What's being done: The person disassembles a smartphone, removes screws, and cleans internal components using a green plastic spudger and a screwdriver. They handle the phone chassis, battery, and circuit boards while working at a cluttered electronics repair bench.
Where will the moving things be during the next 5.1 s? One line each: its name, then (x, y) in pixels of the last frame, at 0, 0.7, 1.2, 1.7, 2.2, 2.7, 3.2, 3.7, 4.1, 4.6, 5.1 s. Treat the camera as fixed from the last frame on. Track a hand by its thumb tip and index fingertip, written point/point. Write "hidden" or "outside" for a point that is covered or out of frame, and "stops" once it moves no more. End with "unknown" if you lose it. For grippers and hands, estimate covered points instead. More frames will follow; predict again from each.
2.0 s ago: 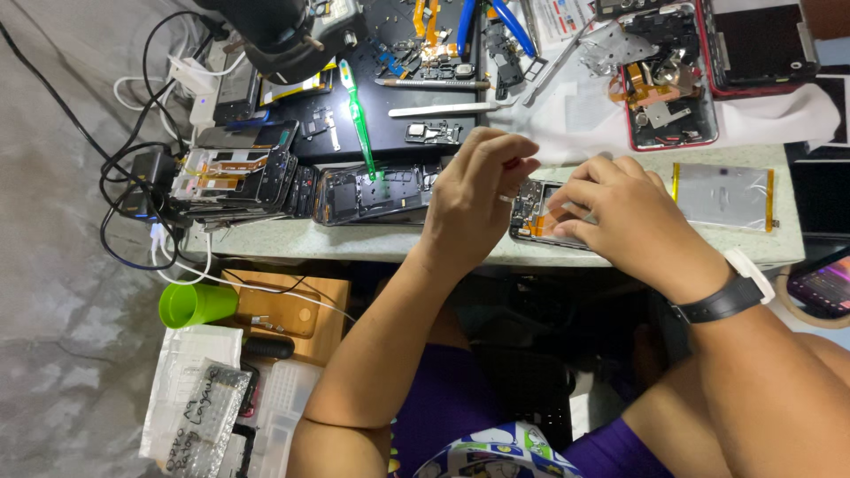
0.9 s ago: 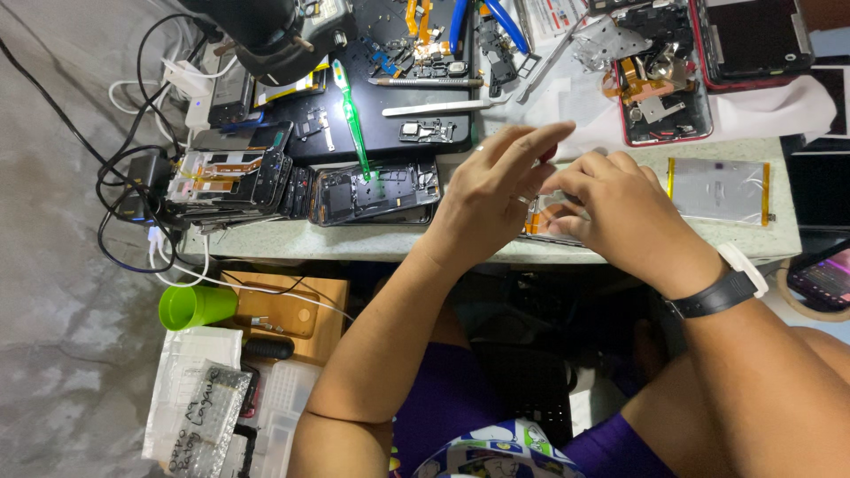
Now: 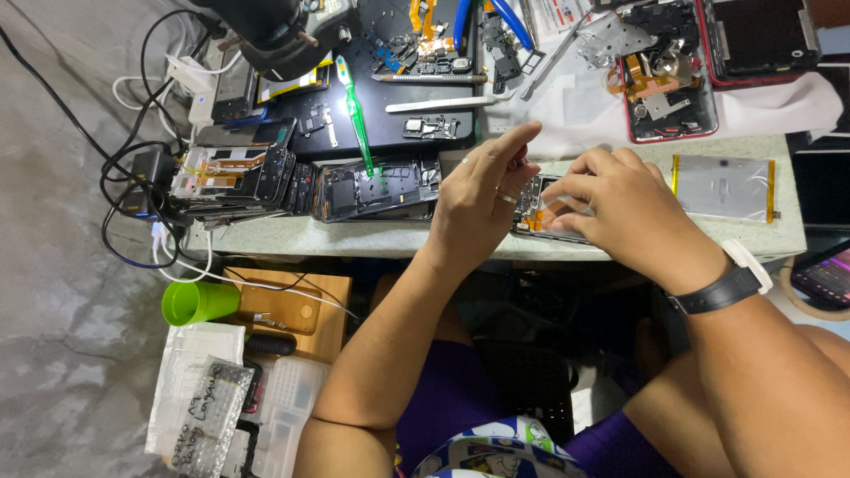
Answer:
silver screwdriver with red cap: (518, 166) (470, 198) (443, 215) (396, 219) (422, 222) (465, 216) (476, 206) (470, 195) (461, 204) stops
green toothbrush: (355, 114) (355, 114) (355, 114) (355, 114) (355, 114) (355, 114) (355, 114) (355, 114) (355, 114) (347, 119) (420, 213)
open phone chassis with orange flex cables: (564, 210) (560, 208) (556, 209) (555, 210) (575, 216) (575, 216) (575, 216) (575, 216) (575, 216) (546, 215) (557, 212)
left hand: (537, 168)/(534, 124) (514, 190)/(513, 150) (443, 205)/(407, 164) (390, 202)/(358, 167) (427, 222)/(391, 211) (454, 233)/(457, 223) (460, 221)/(467, 204) (464, 216)/(472, 201) (378, 164)/(364, 153) (341, 163)/(339, 135) (359, 244)/(377, 210)
right hand: (553, 229)/(549, 201) (553, 229)/(547, 200) (552, 225)/(543, 205) (538, 248)/(528, 219) (563, 210)/(566, 197) (604, 168)/(632, 175) (597, 184)/(605, 183) (596, 172)/(600, 168) (564, 181)/(588, 191) (536, 243)/(529, 213) (560, 243)/(524, 224)

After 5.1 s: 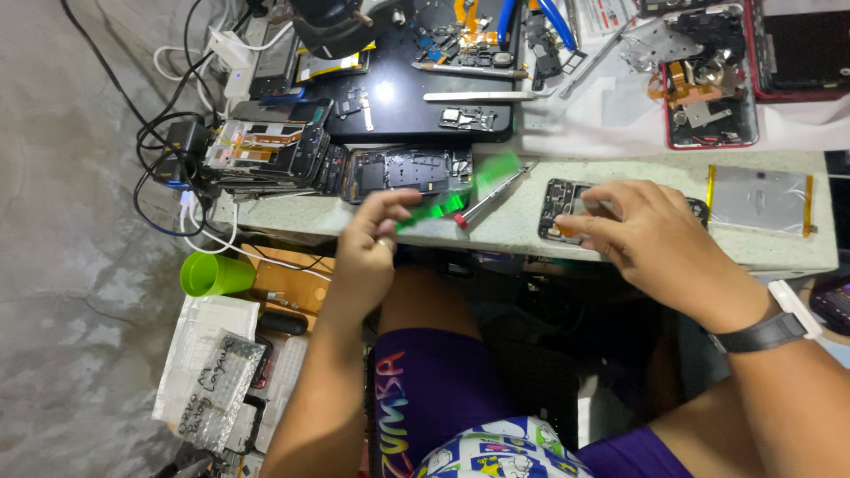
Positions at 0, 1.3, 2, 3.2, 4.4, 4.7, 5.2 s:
green toothbrush: (454, 203) (512, 227) (507, 204) (526, 217) (505, 196) (527, 210) (509, 196)
left hand: (391, 228)/(414, 195) (481, 251)/(504, 223) (485, 238)/(506, 215) (499, 231)/(521, 214) (482, 237)/(504, 219) (496, 248)/(522, 224) (486, 239)/(510, 213)

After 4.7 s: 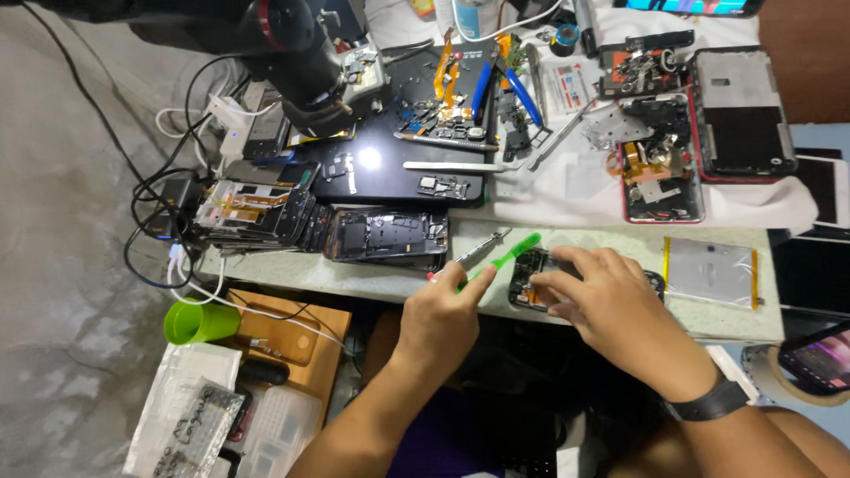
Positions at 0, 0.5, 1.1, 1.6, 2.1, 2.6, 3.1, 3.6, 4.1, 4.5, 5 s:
green toothbrush: (495, 266) (479, 252) (475, 281) (496, 272) (488, 268) (511, 282) (502, 267) (494, 310) (480, 300) (465, 283) (474, 289)
open phone chassis with orange flex cables: (562, 281) (562, 276) (554, 275) (557, 264) (555, 264) (557, 268) (555, 268) (566, 262) stops
left hand: (469, 299)/(492, 277) (459, 291)/(481, 266) (449, 306)/(467, 284) (467, 316)/(488, 280) (469, 308)/(485, 281) (485, 322)/(506, 285) (482, 305)/(500, 280) (463, 325)/(480, 307) (452, 324)/(469, 305) (457, 309)/(466, 292) (459, 311)/(473, 293)
right hand: (554, 310)/(537, 276) (556, 308)/(537, 273) (551, 302)/(550, 260) (550, 295)/(545, 259) (550, 295)/(557, 274) (548, 297)/(556, 278) (550, 295)/(551, 266) (551, 297)/(544, 275) (556, 296)/(538, 275) stops

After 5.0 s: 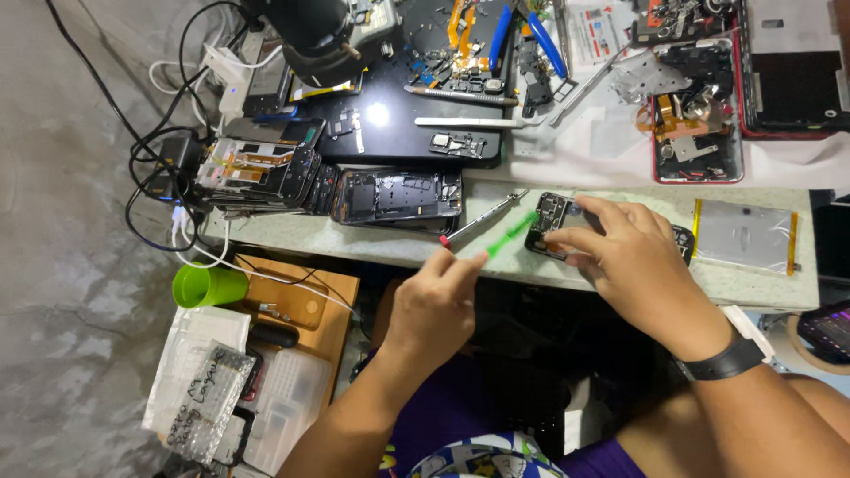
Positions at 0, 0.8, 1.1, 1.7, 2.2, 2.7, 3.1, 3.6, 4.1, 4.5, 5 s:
green toothbrush: (489, 254) (469, 258) (503, 214) (497, 217) (522, 226) (520, 223) (496, 243) (531, 235) (506, 243) (509, 259) (480, 230)
open phone chassis with orange flex cables: (584, 226) (585, 225) (589, 227) (579, 231) (581, 231) (579, 233) (583, 234) (579, 232) (569, 233) (574, 231) (608, 238)
left hand: (472, 277)/(488, 257) (456, 282)/(464, 272) (492, 246)/(503, 228) (485, 251)/(495, 229) (492, 259)/(505, 229) (495, 261)/(507, 232) (476, 276)/(484, 249) (515, 265)/(526, 236) (483, 272)/(496, 247) (484, 283)/(494, 258) (462, 266)/(469, 237)
right hand: (580, 264)/(551, 239) (573, 260)/(551, 234) (578, 260)/(559, 228) (569, 262)/(563, 221) (569, 262)/(571, 225) (569, 263)/(573, 222) (565, 264)/(572, 216) (566, 262)/(566, 218) (563, 263)/(569, 231) (565, 260)/(572, 230) outside

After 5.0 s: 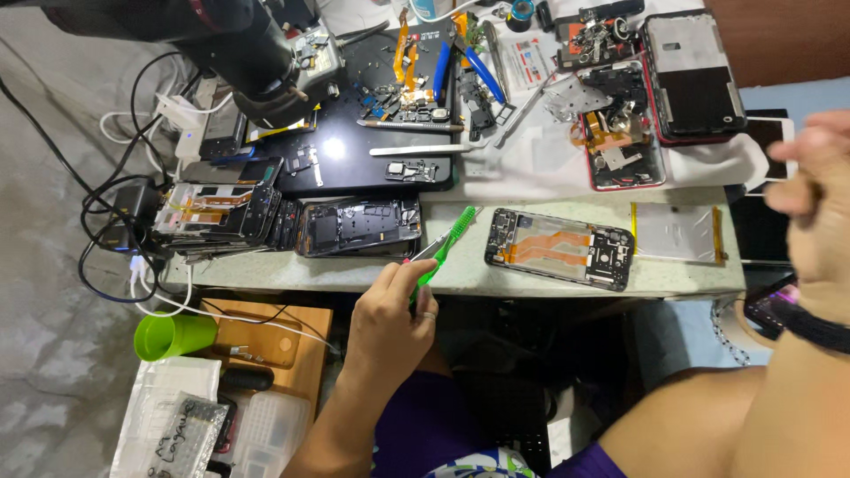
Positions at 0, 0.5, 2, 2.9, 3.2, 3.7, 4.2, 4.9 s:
green toothbrush: (441, 254) (448, 257) (469, 262) (490, 258) (558, 280) (533, 274) (499, 258) (489, 260)
left hand: (428, 290)/(432, 262) (438, 288)/(435, 265) (459, 291)/(458, 268) (479, 286)/(479, 265) (529, 312)/(539, 290) (511, 303)/(520, 284) (478, 289)/(492, 267) (471, 289)/(480, 271)
right hand: (767, 146)/(777, 138) (781, 169)/(787, 172) (603, 300)/(623, 227) (603, 278)/(605, 238) (597, 277)/(604, 241) (595, 276)/(601, 246) (593, 278)/(602, 244) (595, 278)/(609, 248)

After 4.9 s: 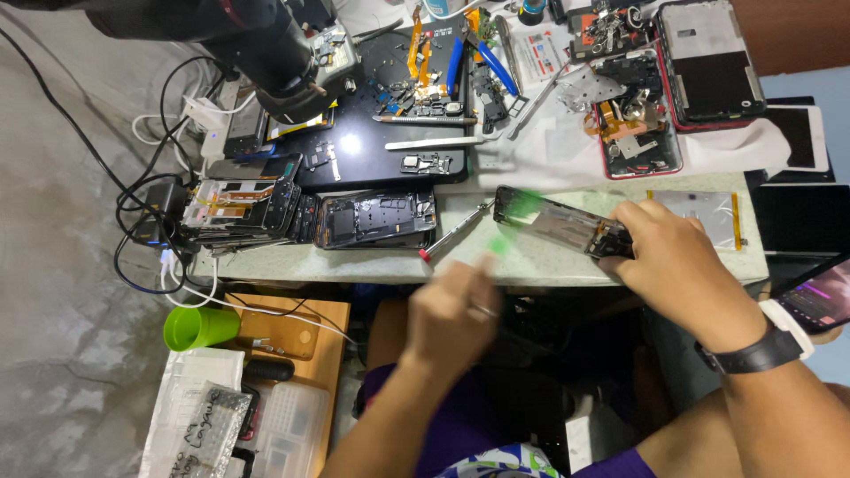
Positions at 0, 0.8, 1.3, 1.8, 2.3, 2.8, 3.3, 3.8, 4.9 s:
green toothbrush: (499, 244) (468, 256) (558, 288) (557, 286) (474, 255) (466, 259) (449, 259) (444, 263) (484, 246)
open phone chassis with orange flex cables: (563, 223) (579, 222) (566, 217) (565, 217) (580, 219) (584, 225) (584, 229) (554, 229) (548, 228)
left hand: (482, 273)/(490, 254) (459, 285)/(456, 266) (528, 315)/(533, 295) (533, 321)/(539, 295) (464, 286)/(470, 268) (460, 292)/(465, 271) (444, 295)/(441, 270) (433, 294)/(432, 273) (464, 263)/(469, 247)
right hand: (606, 263)/(621, 233) (605, 239)/(608, 198) (615, 226)/(603, 197) (612, 225)/(600, 199) (631, 226)/(615, 199) (633, 227)/(617, 200) (616, 238)/(609, 201) (593, 239)/(609, 191) (517, 267)/(507, 241)

